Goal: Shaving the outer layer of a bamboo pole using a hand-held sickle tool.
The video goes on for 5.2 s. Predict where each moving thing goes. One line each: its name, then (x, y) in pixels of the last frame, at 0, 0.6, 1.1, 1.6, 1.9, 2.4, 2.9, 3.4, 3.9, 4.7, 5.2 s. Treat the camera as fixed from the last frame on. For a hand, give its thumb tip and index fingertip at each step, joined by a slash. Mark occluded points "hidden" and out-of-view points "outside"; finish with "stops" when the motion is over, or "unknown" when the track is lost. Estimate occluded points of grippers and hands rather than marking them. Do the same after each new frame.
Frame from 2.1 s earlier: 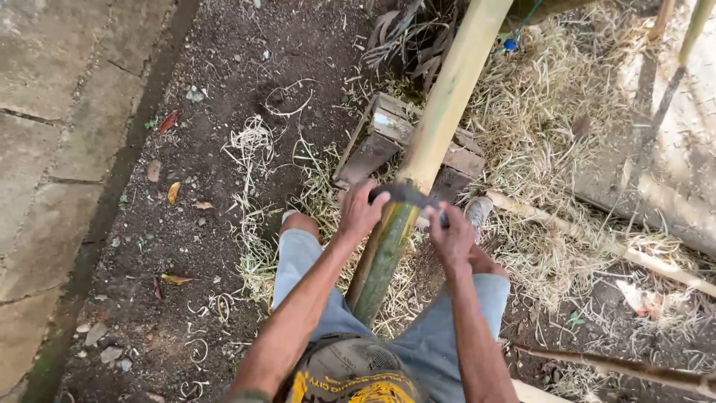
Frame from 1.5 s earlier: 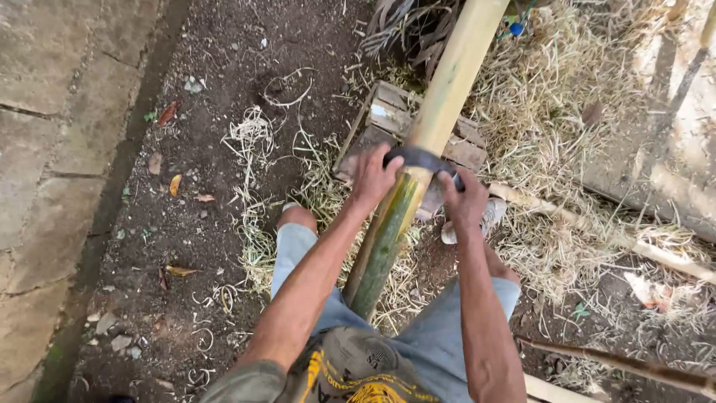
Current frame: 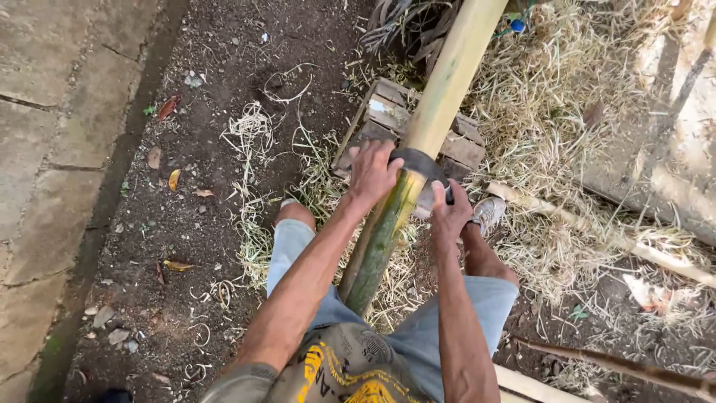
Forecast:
dark curved sickle: (423, 163) (421, 165) (404, 203) (401, 208) (418, 166) (412, 167) (416, 162) (409, 201) (427, 166) (416, 179) (397, 215)
left hand: (401, 161)/(392, 158) (399, 163)/(390, 164) (378, 202)/(373, 196) (376, 209)/(368, 206) (395, 167)/(389, 170) (389, 168)/(385, 169) (392, 164)/(384, 163) (380, 200)/(377, 200) (401, 161)/(396, 161) (390, 172)/(389, 173) (373, 210)/(369, 210)
right hand: (436, 188)/(444, 183) (435, 186)/(446, 183) (426, 219)/(433, 214) (420, 222)/(432, 218) (438, 185)/(451, 182) (439, 187)/(451, 186) (432, 186)/(447, 182) (424, 229)/(435, 226) (428, 178)/(448, 183) (422, 192)/(441, 192) (406, 225)/(424, 230)

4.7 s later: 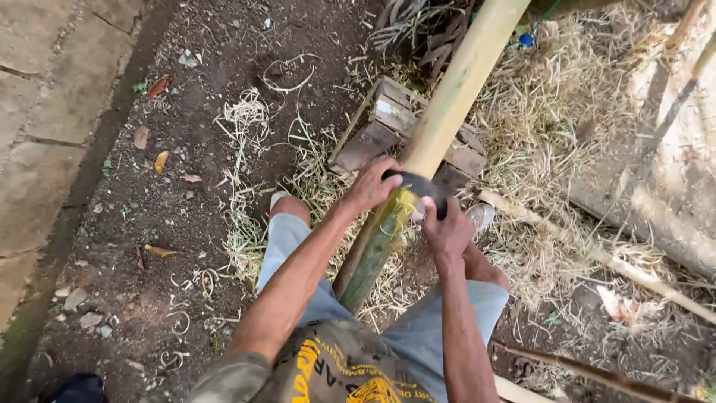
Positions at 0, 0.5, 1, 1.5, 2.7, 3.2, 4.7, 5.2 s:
dark curved sickle: (422, 186) (400, 220) (410, 217) (420, 204) (430, 189) (432, 169) (416, 220) (446, 166)
left hand: (397, 176)/(395, 177) (378, 213)/(373, 213) (386, 209)/(382, 212) (399, 199)/(397, 200) (409, 182)/(409, 180) (405, 165)/(401, 165) (398, 215)/(399, 188) (427, 157)/(422, 159)
right hand: (427, 200)/(445, 201) (409, 231)/(425, 237) (414, 226)/(429, 237) (428, 217)/(438, 225) (437, 203)/(447, 212) (441, 185)/(456, 190) (418, 235)/(427, 238) (453, 181)/(467, 167)

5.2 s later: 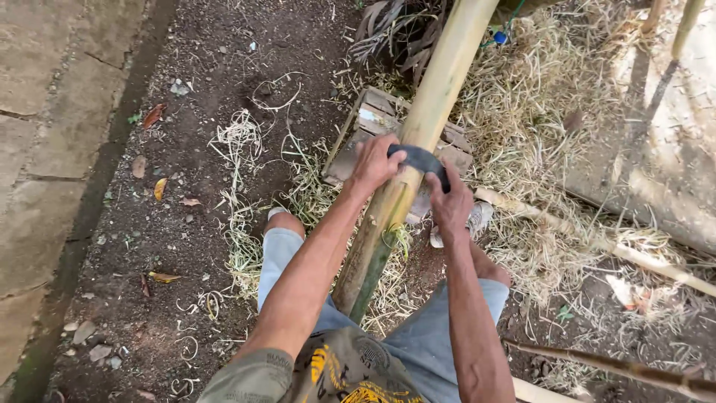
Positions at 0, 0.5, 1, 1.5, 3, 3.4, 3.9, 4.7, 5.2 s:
dark curved sickle: (423, 160) (421, 165) (419, 162) (408, 167) (404, 198) (404, 211) (413, 195) (402, 224) (413, 186)
left hand: (403, 154)/(398, 156) (402, 159)/(396, 160) (399, 160)/(395, 159) (385, 163)/(380, 166) (383, 198)/(378, 201) (383, 208)/(383, 208) (394, 190)/(393, 185) (383, 224)/(375, 217) (389, 182)/(384, 187)
right hand: (431, 174)/(444, 159) (430, 180)/(439, 169) (427, 179)/(436, 171) (415, 179)/(425, 169) (417, 210)/(427, 197) (418, 223)/(429, 210) (423, 205)/(431, 199) (411, 238)/(422, 225) (432, 210)/(443, 205)

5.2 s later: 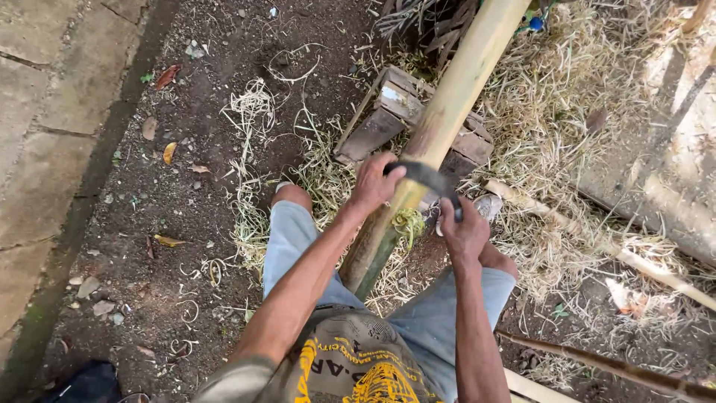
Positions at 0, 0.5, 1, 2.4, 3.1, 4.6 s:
dark curved sickle: (426, 176) (415, 190) (404, 199) (408, 210) (409, 169) (430, 165)
left hand: (402, 170)/(397, 174) (388, 184)/(386, 187) (379, 192)/(375, 193) (384, 202)/(378, 200) (383, 243)/(373, 212) (403, 164)/(399, 162)
right hand: (444, 201)/(454, 198) (434, 213)/(442, 220) (425, 220)/(434, 217) (420, 233)/(428, 241) (424, 202)/(430, 209) (447, 182)/(460, 179)

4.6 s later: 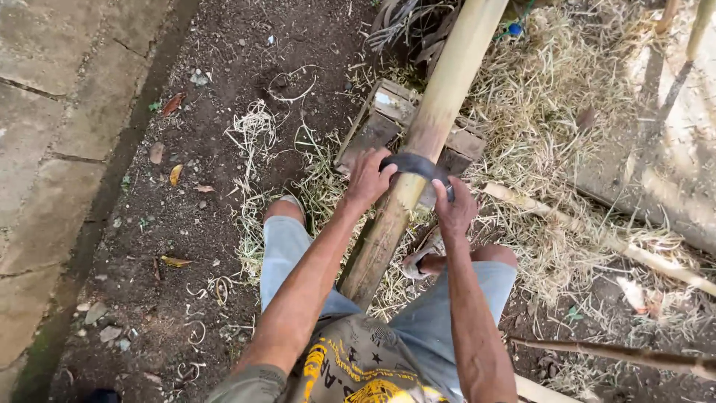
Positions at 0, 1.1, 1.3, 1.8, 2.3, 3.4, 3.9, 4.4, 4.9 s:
dark curved sickle: (420, 166) (418, 173) (414, 187) (422, 160) (392, 214) (393, 210) (391, 206) (386, 208) (398, 214)
left hand: (393, 166)/(390, 164) (395, 172)/(387, 166) (391, 181)/(388, 180) (395, 159)/(388, 157) (367, 213)/(364, 211) (363, 207)/(358, 208) (363, 203)/(362, 203) (357, 206)/(361, 205) (372, 207)/(370, 210)
right hand: (436, 181)/(449, 178) (436, 189)/(443, 191) (428, 206)/(428, 207) (442, 177)/(453, 173) (410, 231)/(420, 233) (412, 226)/(423, 230) (412, 220)/(423, 223) (410, 224)/(419, 229) (417, 235)/(427, 236)

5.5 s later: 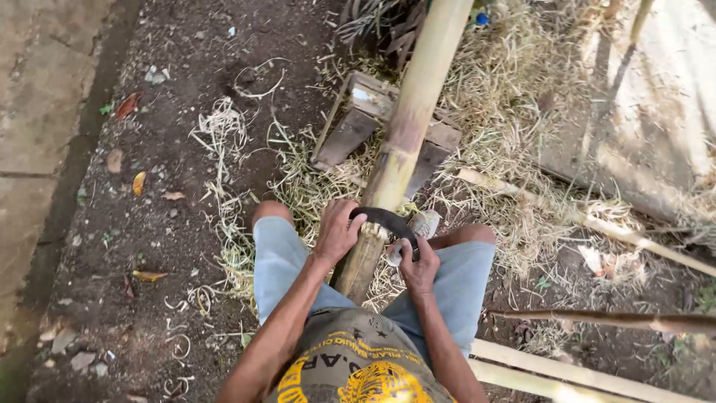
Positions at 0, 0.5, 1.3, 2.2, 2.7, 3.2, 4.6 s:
dark curved sickle: (392, 222) (387, 206) (421, 186) (423, 180) (396, 233) (418, 171) (406, 179)
thick partly shaved bamboo pole: (398, 156) (403, 171) (412, 156) (414, 164) stops
left hand: (365, 215)/(357, 210) (374, 282)/(368, 256) (395, 254)/(364, 226) (398, 172)/(400, 156) (376, 224)/(377, 228) (393, 174)/(392, 175) (385, 178)/(383, 180)
right hand: (407, 240)/(410, 239) (402, 222)/(410, 224) (435, 218)/(433, 232) (427, 190)/(439, 194) (402, 237)/(417, 245) (422, 181)/(436, 167) (417, 188)/(425, 183)

